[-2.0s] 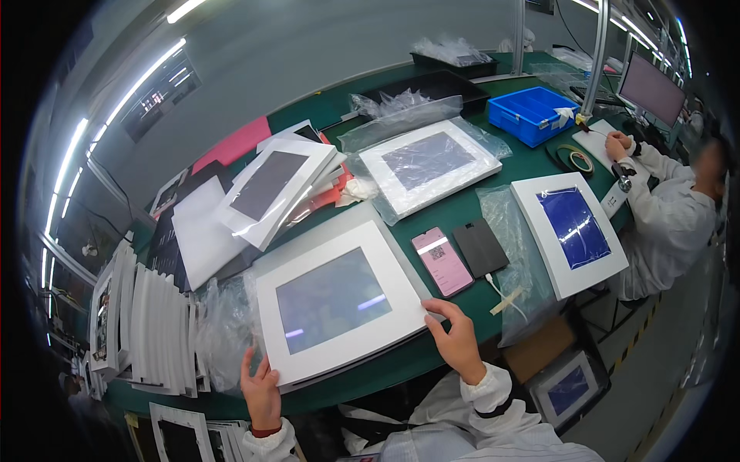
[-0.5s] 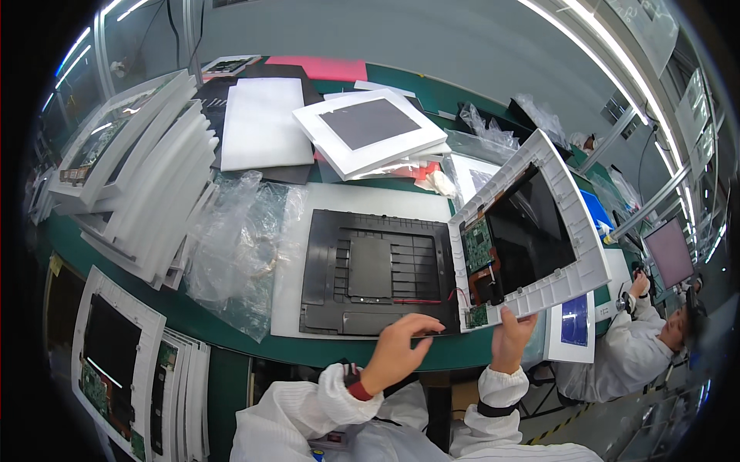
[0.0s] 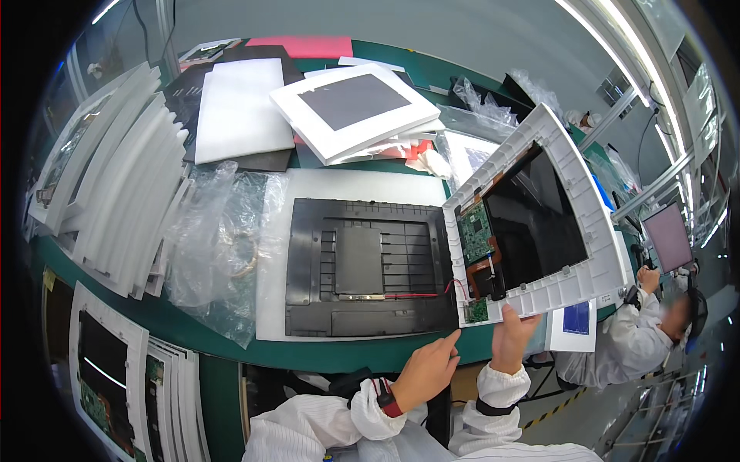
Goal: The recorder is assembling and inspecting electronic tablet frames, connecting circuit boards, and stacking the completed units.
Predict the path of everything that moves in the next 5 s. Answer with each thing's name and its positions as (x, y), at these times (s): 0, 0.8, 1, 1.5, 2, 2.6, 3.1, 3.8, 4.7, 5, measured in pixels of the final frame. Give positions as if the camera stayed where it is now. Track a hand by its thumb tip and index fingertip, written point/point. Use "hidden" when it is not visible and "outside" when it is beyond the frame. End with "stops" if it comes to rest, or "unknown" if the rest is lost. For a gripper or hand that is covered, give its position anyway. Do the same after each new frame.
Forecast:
white tablet frame with screen and circuit boards: (533, 222) (537, 233) (538, 235) (538, 237) (537, 237) (526, 240) (483, 213) (487, 204) stops
left hand: (456, 359)/(459, 330) (480, 376)/(473, 334) (482, 373)/(481, 329) (480, 369)/(481, 331) (481, 370)/(481, 330) (473, 369)/(471, 329) (460, 362)/(455, 326) (454, 358)/(450, 323) stops
right hand: (505, 306)/(530, 288) (509, 323)/(534, 300) (510, 327)/(535, 307) (505, 330)/(530, 310) (504, 329)/(527, 311) (482, 324)/(495, 311) (466, 313)/(498, 274) stops

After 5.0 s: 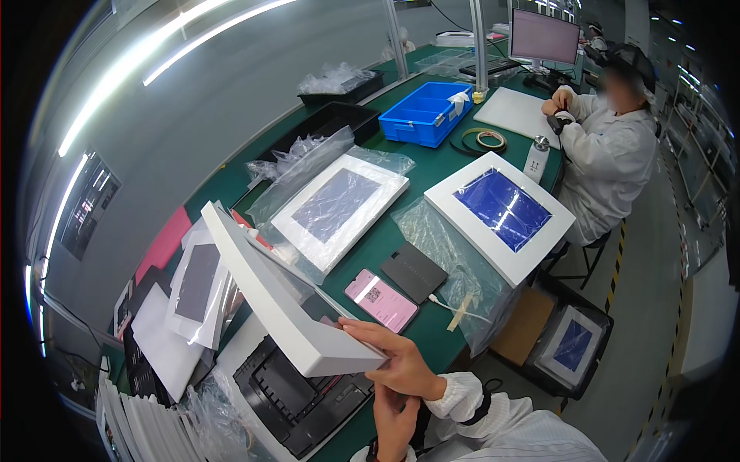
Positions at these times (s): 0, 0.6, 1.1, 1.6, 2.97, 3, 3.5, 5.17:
white tablet frame with screen and circuit boards: (289, 298) (288, 298) (288, 296) (288, 294) (381, 233) (382, 232) (386, 235) (393, 240)
right hand: (371, 371)/(346, 328) (371, 373)/(346, 328) (372, 371)/(348, 326) (374, 372)/(349, 325) (422, 319)/(429, 289) (424, 318)/(431, 286) (434, 315)/(443, 274) (403, 336)/(395, 306)

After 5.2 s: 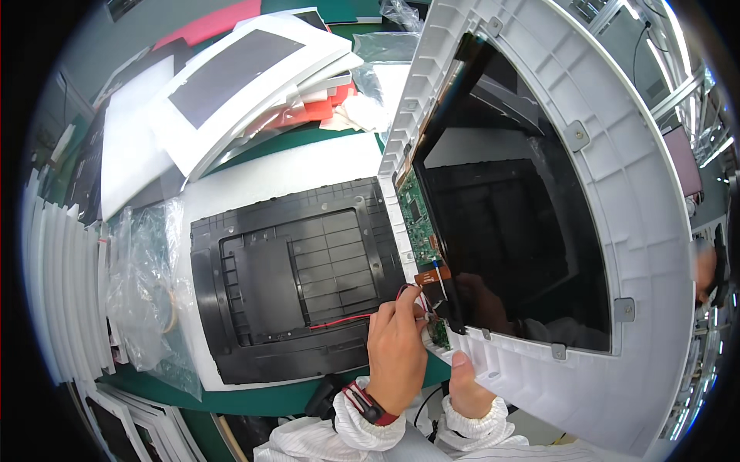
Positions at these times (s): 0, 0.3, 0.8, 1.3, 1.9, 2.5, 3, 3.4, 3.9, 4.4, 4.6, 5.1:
white tablet frame with screen and circuit boards: (526, 214) (526, 209) (532, 203) (532, 177) (303, 270) (302, 255) (301, 248) (295, 248) (176, 222) (37, 240) (135, 108) hidden
black tablet back cover: (295, 281) (295, 281) (295, 281) (295, 281) (295, 281) hidden hidden hidden (183, 280) (89, 297) (107, 278) (284, 285)
left hand: (420, 321)/(417, 289) (418, 319)/(417, 293) (377, 351)/(376, 335) (261, 383)/(245, 373) (176, 352)/(199, 317) (219, 336)/(215, 309) (224, 329)/(216, 304) (220, 336)/(216, 318) (196, 372)/(154, 352) (111, 400)/(85, 379) (119, 436)/(84, 393) (266, 381)/(257, 365)
right hand: (448, 316)/(470, 282) (448, 314)/(466, 284) (467, 347)/(512, 313) (497, 328)/(524, 303) (355, 355)/(290, 351) (401, 309)/(420, 271) (383, 257)/(404, 254) (378, 264)/(390, 263) (183, 312)/(196, 311) (246, 342)/(253, 320) (251, 318)/(247, 292) (367, 257)/(369, 257)

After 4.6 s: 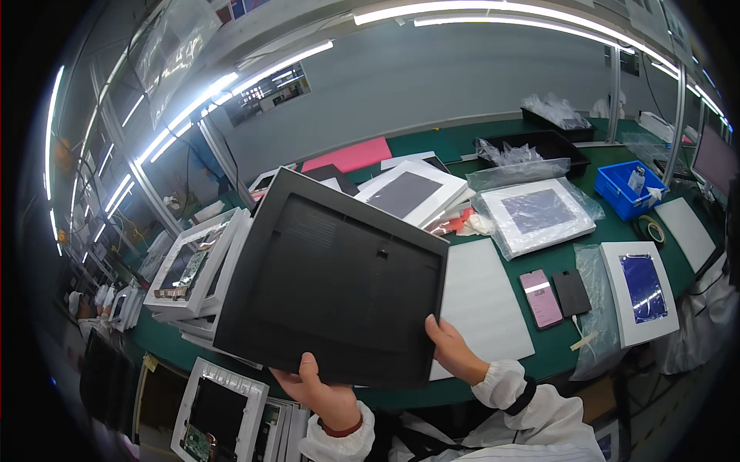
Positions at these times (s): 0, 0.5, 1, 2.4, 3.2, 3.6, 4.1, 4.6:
white tablet frame with screen and circuit boards: (358, 204) hidden hidden hidden (441, 324) stops
black tablet back cover: (335, 283) (435, 325) (436, 327) (435, 333) (411, 298) (334, 295) (335, 304) (350, 291)
small black battery cover: hidden hidden (456, 315) (455, 301) (503, 269) (507, 267) (499, 264) (499, 264)
left hand: (309, 356)/(280, 332) (415, 379)/(409, 371) (452, 390)/(451, 378) (456, 385)/(451, 371) (410, 373)/(396, 370) (344, 379)/(338, 361) (352, 384)/(329, 365) (363, 384)/(344, 370)
right hand: (429, 314)/(420, 314) (489, 301)/(490, 308) (448, 292)/(444, 283) (459, 270)/(456, 267) (525, 271)/(529, 269) (520, 280)/(527, 277) (478, 318)/(478, 304) (395, 371)/(391, 367)

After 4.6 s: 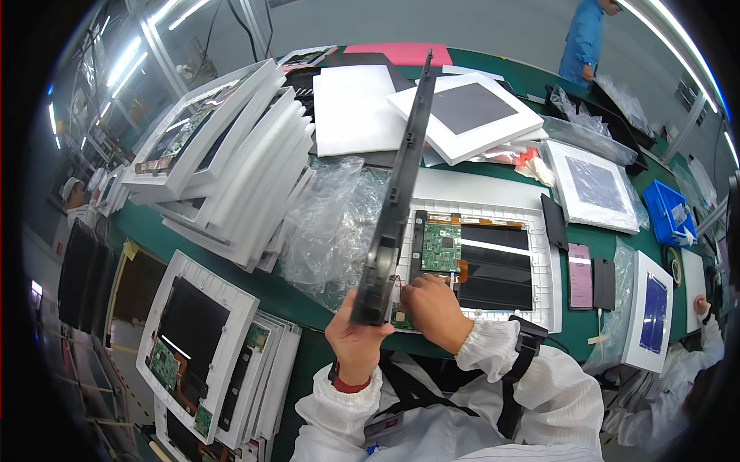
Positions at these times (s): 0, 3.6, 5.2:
black tablet back cover: (399, 196) (465, 235) (322, 204)
left hand: (396, 328)/(373, 302) (410, 298)/(400, 293) (343, 295)/(299, 276)
right hand: (415, 306)/(412, 300) (421, 298)/(424, 290) unknown

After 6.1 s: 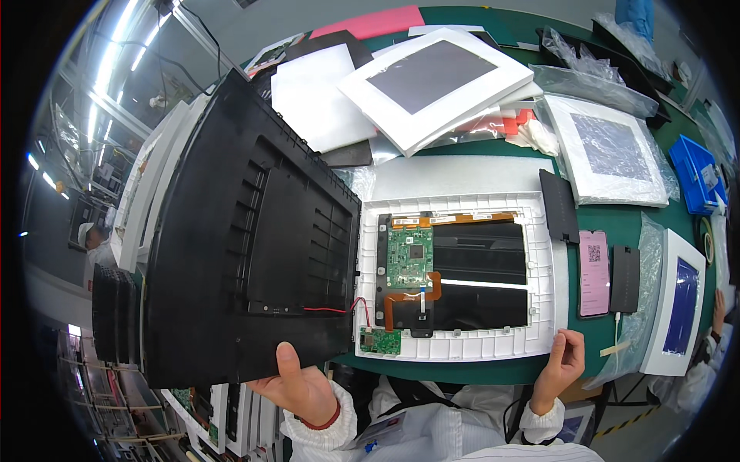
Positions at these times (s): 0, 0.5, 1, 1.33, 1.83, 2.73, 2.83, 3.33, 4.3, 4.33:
black tablet back cover: (254, 245) (254, 242) (248, 245) (256, 245) (254, 248) (317, 235) (309, 236) (268, 250) (375, 249) (390, 249)
left hand: (283, 349)/(242, 332) (285, 344)/(240, 328) (279, 348)/(239, 332) (292, 348)/(249, 332) (294, 349)/(251, 326) (331, 368)/(310, 321) (322, 371)/(309, 320) (281, 369)/(281, 320) (393, 354)/(376, 344) (407, 354)/(393, 346)
right hand: (562, 334)/(559, 335) (562, 335)/(562, 335) (445, 302)/(448, 293) (447, 295)/(439, 283) (453, 288)/(449, 280) (559, 344)/(563, 332) (553, 343)/(558, 331) (487, 351)/(480, 341) (486, 342)/(477, 337) (481, 349)/(476, 337)

